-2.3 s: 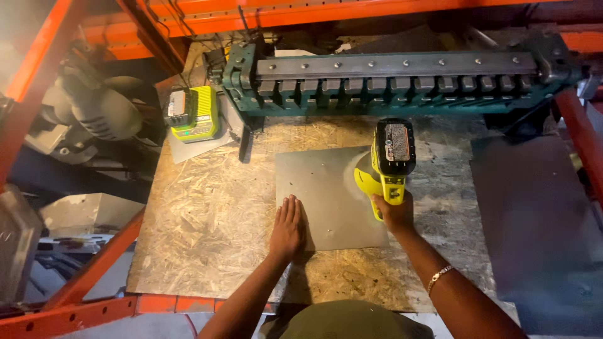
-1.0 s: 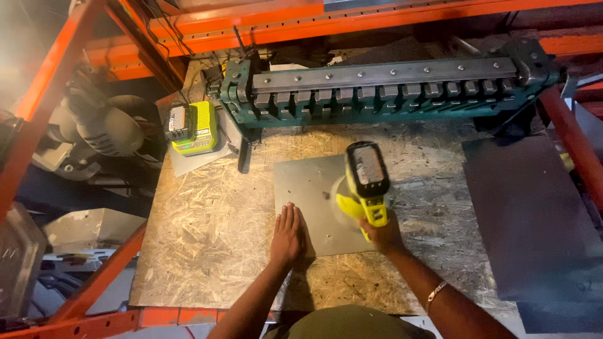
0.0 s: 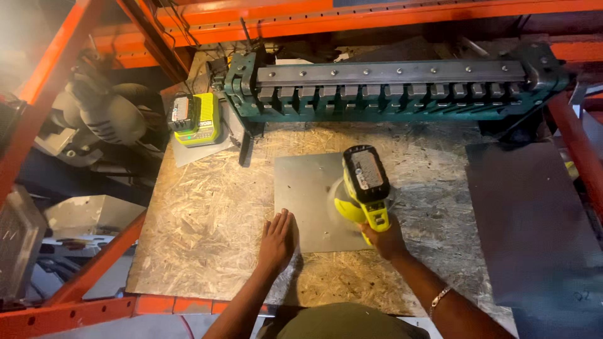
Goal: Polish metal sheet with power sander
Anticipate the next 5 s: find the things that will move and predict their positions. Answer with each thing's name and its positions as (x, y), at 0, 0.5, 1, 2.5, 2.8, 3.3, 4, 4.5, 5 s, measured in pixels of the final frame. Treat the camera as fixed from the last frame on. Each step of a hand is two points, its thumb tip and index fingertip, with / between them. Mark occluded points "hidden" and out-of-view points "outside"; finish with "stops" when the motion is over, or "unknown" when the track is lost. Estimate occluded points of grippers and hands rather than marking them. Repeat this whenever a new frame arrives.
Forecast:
yellow-green cordless power sander: (363, 190) (335, 188) (370, 191) (364, 203) (359, 193) (378, 201) (373, 215) (359, 219) (342, 230)
right hand: (359, 225)/(366, 225) (335, 220)/(342, 216) (365, 226)/(372, 226) (356, 239)/(365, 239) (347, 228)/(355, 224) (370, 234)/(378, 236) (359, 255)/(369, 255) (354, 257)/(361, 255) (344, 268)/(355, 262)

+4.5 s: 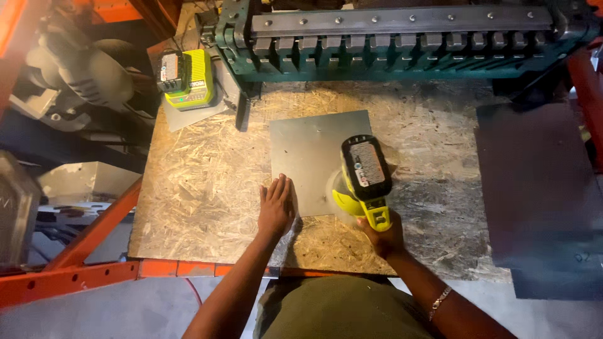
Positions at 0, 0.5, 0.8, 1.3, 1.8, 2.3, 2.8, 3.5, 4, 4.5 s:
yellow-green cordless power sander: (362, 183) (343, 195) (371, 174) (353, 139) (339, 136) (374, 138) (364, 125) (358, 115) (376, 125) (348, 125)
left hand: (289, 208)/(290, 180) (289, 210)/(289, 180) (290, 211)/(290, 180) (290, 213)/(290, 180) (289, 211)/(289, 180) (291, 214)/(290, 180) (291, 209)/(290, 179) (289, 210)/(292, 180) (295, 216)/(301, 193) (294, 204)/(300, 199)
right hand: (355, 221)/(363, 219) (345, 232)/(356, 226) (357, 206)/(372, 204) (347, 173)/(356, 174) (328, 169)/(341, 163) (368, 173)/(374, 174) (353, 161)/(362, 156) (347, 150)/(359, 141) (361, 160)/(370, 158) (343, 159)/(356, 153)

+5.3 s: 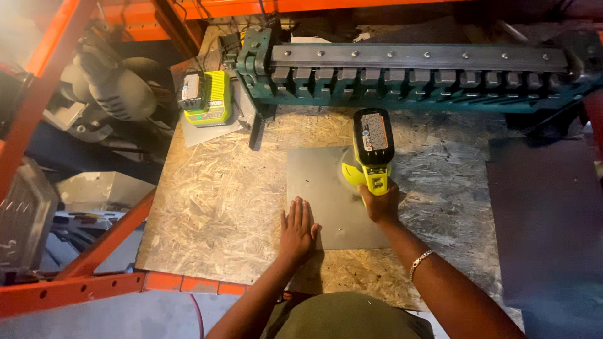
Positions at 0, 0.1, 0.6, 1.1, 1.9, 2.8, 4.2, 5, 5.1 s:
yellow-green cordless power sander: (369, 153) (369, 155) (387, 159) (373, 152) (376, 146) (386, 161) (365, 186) (378, 183) (374, 189)
left hand: (317, 225)/(306, 204) (318, 225)/(306, 204) (326, 238)/(312, 215) (324, 234)/(311, 212) (323, 233)/(315, 209) (325, 231)/(317, 207) (325, 227)/(318, 204) stops
right hand: (356, 187)/(369, 181) (358, 190)/(370, 185) (378, 191)/(386, 193) (363, 185)/(375, 181) (368, 178)/(377, 179) (376, 194)/(385, 195) (358, 223)/(368, 215) (370, 219)/(380, 215) (368, 228)/(375, 218)

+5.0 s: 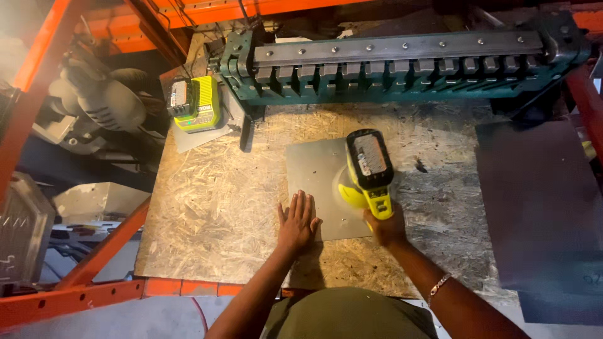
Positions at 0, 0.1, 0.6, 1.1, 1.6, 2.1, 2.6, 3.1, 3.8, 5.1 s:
yellow-green cordless power sander: (367, 175) (362, 181) (391, 183) (359, 191) (366, 216) (392, 192) (375, 164) (382, 180) (402, 178) (368, 140)
square gray metal sheet: (337, 189) (337, 188) (337, 186) (338, 185) (338, 183) (335, 183) (325, 188) (327, 188) (334, 185) (337, 188)
right hand: (361, 211)/(370, 206) (359, 219)/(366, 210) (376, 221)/(384, 211) (357, 227)/(366, 223) (365, 254)/(370, 252) (386, 228)/(392, 231) (365, 198)/(371, 200) (365, 206)/(372, 214) (387, 203)/(395, 216) (357, 173)/(376, 170)

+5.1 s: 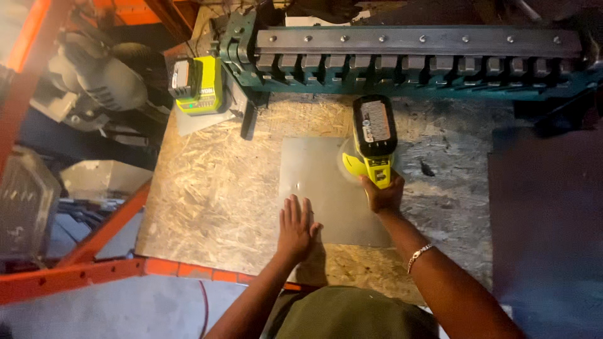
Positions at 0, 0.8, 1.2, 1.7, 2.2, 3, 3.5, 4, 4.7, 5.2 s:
yellow-green cordless power sander: (371, 142) (311, 140) (283, 140) (340, 142) (359, 140) (331, 160) (329, 158) (328, 173) (333, 172) (313, 185)
left hand: (318, 223)/(304, 200) (306, 235)/(307, 212) (308, 238)/(308, 212) (309, 237)/(308, 211) (308, 236)/(309, 212) (279, 239)/(290, 215) (282, 241)/(290, 216) (281, 242)/(288, 216) (273, 236)/(283, 211) (273, 236)/(278, 209)
right hand: (356, 176)/(376, 174) (308, 172)/(313, 172) (282, 174)/(294, 176) (328, 177)/(339, 172) (348, 174)/(362, 172) (324, 196)/(325, 188) (320, 193)/(329, 192) (322, 211)/(329, 208) (325, 212)/(332, 199) (304, 221)/(314, 217)

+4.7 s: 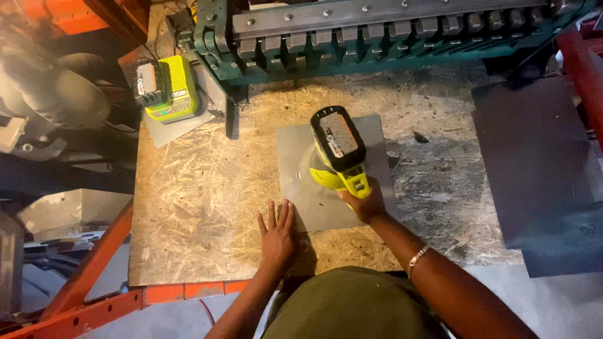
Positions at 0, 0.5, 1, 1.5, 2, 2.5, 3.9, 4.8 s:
yellow-green cordless power sander: (337, 153) (323, 170) (335, 176) (326, 152) (336, 163) (349, 153) (342, 141) (357, 142)
right hand: (338, 195)/(341, 180) (320, 208)/(329, 202) (331, 217)/(339, 210) (326, 194)/(333, 182) (331, 202)/(339, 190) (344, 191)/(355, 183) (345, 179)/(350, 173) (351, 176)/(361, 176)

